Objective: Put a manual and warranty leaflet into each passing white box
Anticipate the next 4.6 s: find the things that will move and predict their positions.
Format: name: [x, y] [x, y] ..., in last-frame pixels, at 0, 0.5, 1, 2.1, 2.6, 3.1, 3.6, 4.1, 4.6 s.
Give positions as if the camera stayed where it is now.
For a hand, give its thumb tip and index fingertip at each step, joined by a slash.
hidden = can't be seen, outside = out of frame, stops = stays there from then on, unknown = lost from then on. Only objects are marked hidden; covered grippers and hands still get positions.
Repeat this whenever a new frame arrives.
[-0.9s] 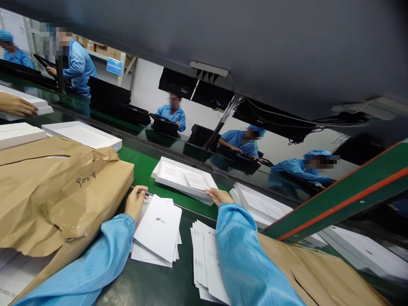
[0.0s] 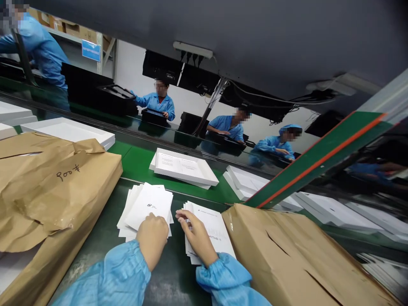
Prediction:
white warranty leaflet: [150, 208] [171, 189] [167, 204] [156, 195] [156, 194] [160, 192] [159, 188] stops
white manual booklet: [213, 231] [213, 231] [213, 231] [176, 194] [180, 201] [185, 200] [179, 194] stops
left hand: [163, 235]/[166, 230] [154, 185]/[152, 189] [163, 195]/[165, 190] [162, 196]/[162, 185] [162, 195]/[162, 186] [165, 201]/[168, 195] [164, 198]/[165, 191] [165, 201]/[165, 191] [165, 202]/[167, 195]
right hand: [181, 218]/[176, 213] [192, 210]/[188, 203] [200, 217]/[197, 212] [171, 218]/[162, 205] [187, 207]/[179, 200] [188, 208]/[182, 205] [186, 209]/[180, 212] [187, 207]/[180, 208] [187, 208]/[182, 206]

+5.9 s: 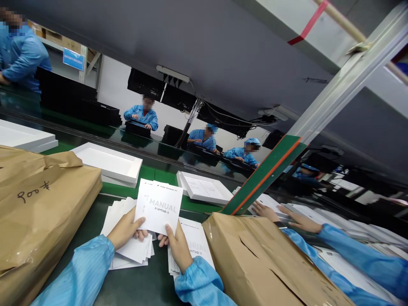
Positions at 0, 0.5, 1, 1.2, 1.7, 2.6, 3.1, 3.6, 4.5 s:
white warranty leaflet: [144, 202] [143, 203] [143, 203] [143, 203] [143, 204] [143, 202] [136, 172] [129, 169] [147, 174]
white manual booklet: [163, 208] [163, 208] [163, 209] [163, 209] [163, 209] [165, 209] [177, 209] [174, 208] [153, 173]
left hand: [147, 217]/[147, 209] [146, 216]/[147, 207] [146, 216]/[146, 207] [146, 216]/[146, 207] [147, 216]/[147, 207] [146, 214]/[144, 210] [128, 177]/[129, 177] [116, 157]/[117, 157] [115, 197]/[118, 196]
right hand: [167, 222]/[166, 216] [167, 223]/[165, 216] [167, 223]/[166, 215] [167, 222]/[166, 215] [167, 222]/[166, 216] [168, 222]/[165, 217] [177, 219]/[172, 214] [175, 218]/[171, 216] [164, 174]/[161, 175]

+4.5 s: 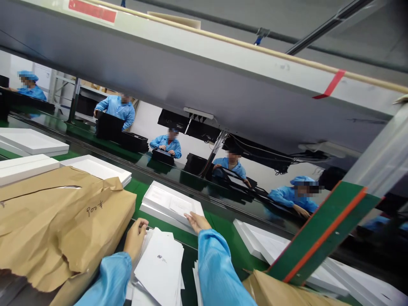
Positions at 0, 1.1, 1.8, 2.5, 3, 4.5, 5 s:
white manual booklet: [182, 207] [234, 233] stops
white warranty leaflet: [159, 263] [160, 263] [176, 253] [208, 270] [188, 249] [177, 242] [165, 233]
white manual booklet: [242, 305] [242, 305] [242, 305] [242, 305] [242, 305] [242, 305] outside
left hand: [145, 225]/[148, 225] [155, 243]/[155, 234] [161, 235]/[160, 229] [189, 263]/[189, 250] [175, 240]/[171, 245] [171, 246]/[171, 231] [165, 241]/[161, 225]
right hand: [191, 209]/[188, 209] [167, 284]/[168, 259] [194, 262]/[189, 254] [194, 280]/[190, 285] [209, 262]/[195, 255] [191, 269]/[192, 250] outside

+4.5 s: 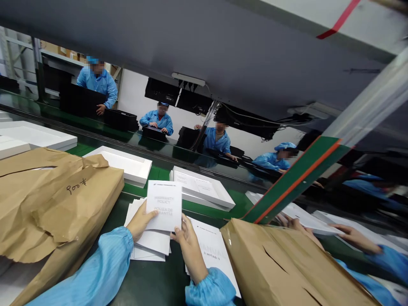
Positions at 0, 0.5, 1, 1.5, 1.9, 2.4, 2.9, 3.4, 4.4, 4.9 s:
white warranty leaflet: [164, 206] [154, 200] [157, 204] [151, 207] [154, 207] [163, 204] [158, 195] [157, 194] [157, 192] [154, 192]
white manual booklet: [212, 251] [209, 253] [212, 256] [166, 205] [174, 207] [185, 204] [180, 205] [180, 205] [196, 199] [178, 204]
left hand: [159, 209]/[158, 197] [153, 206]/[150, 194] [156, 207]/[153, 195] [157, 207]/[159, 198] [160, 209]/[160, 199] [161, 213]/[163, 201] [159, 208]/[157, 200] [156, 207]/[153, 195] [154, 207]/[153, 199] [154, 206]/[152, 198]
right hand: [177, 225]/[179, 210] [215, 295]/[211, 270] [223, 271]/[219, 274] [163, 228]/[159, 214] [179, 216]/[188, 203] [182, 215]/[180, 210] [177, 216]/[174, 215] [179, 217]/[174, 219] [192, 213]/[193, 207] [180, 218]/[178, 215]

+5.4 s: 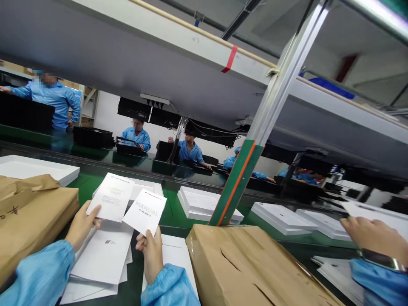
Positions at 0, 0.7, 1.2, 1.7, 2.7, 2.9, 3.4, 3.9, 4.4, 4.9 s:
white warranty leaflet: [111, 197] [118, 189] stops
white manual booklet: [145, 212] [135, 214] [127, 192] [131, 192] [139, 193] stops
white warranty leaflet: [105, 250] [105, 250] [105, 250] [105, 250] [102, 244] [102, 243] [104, 245] [102, 236] [110, 219] [111, 227]
left hand: [104, 205]/[102, 204] [103, 194]/[96, 189] [87, 216]/[89, 210] [87, 219]/[92, 214] [103, 227]/[105, 215] [104, 228]/[106, 215] [104, 229]/[108, 216] [114, 223]/[116, 227] [104, 209]/[111, 208] [106, 218]/[111, 215]
right hand: [149, 226]/[148, 224] [147, 225]/[147, 223] [154, 202]/[157, 200] unknown

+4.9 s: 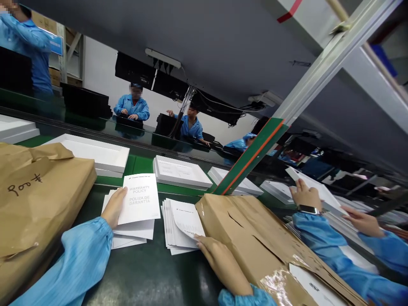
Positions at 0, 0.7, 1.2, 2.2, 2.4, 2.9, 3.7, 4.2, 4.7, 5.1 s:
white warranty leaflet: [139, 198] [130, 199] [131, 196] [137, 181] [136, 181] [135, 178] [128, 174] [128, 173] [138, 185] [137, 169]
white manual booklet: [187, 223] [146, 191] [151, 192] [160, 189] [159, 190] [159, 189] [156, 183] [157, 183] [157, 188] [170, 176]
left hand: [129, 190]/[132, 187] [131, 187]/[132, 183] [137, 191]/[135, 182] [138, 191]/[138, 183] [139, 194]/[138, 184] [138, 194]/[135, 182] [133, 191]/[130, 180] [134, 190]/[130, 179] [141, 194]/[138, 190] [136, 181]/[133, 176]
right hand: [198, 245]/[191, 239] [154, 208]/[145, 195] [159, 200]/[166, 187] [166, 196]/[165, 189] [164, 198]/[165, 189] [163, 199]/[166, 188] [155, 201]/[155, 196] [157, 200]/[157, 195] [165, 199]/[164, 196] [182, 190]/[179, 185]

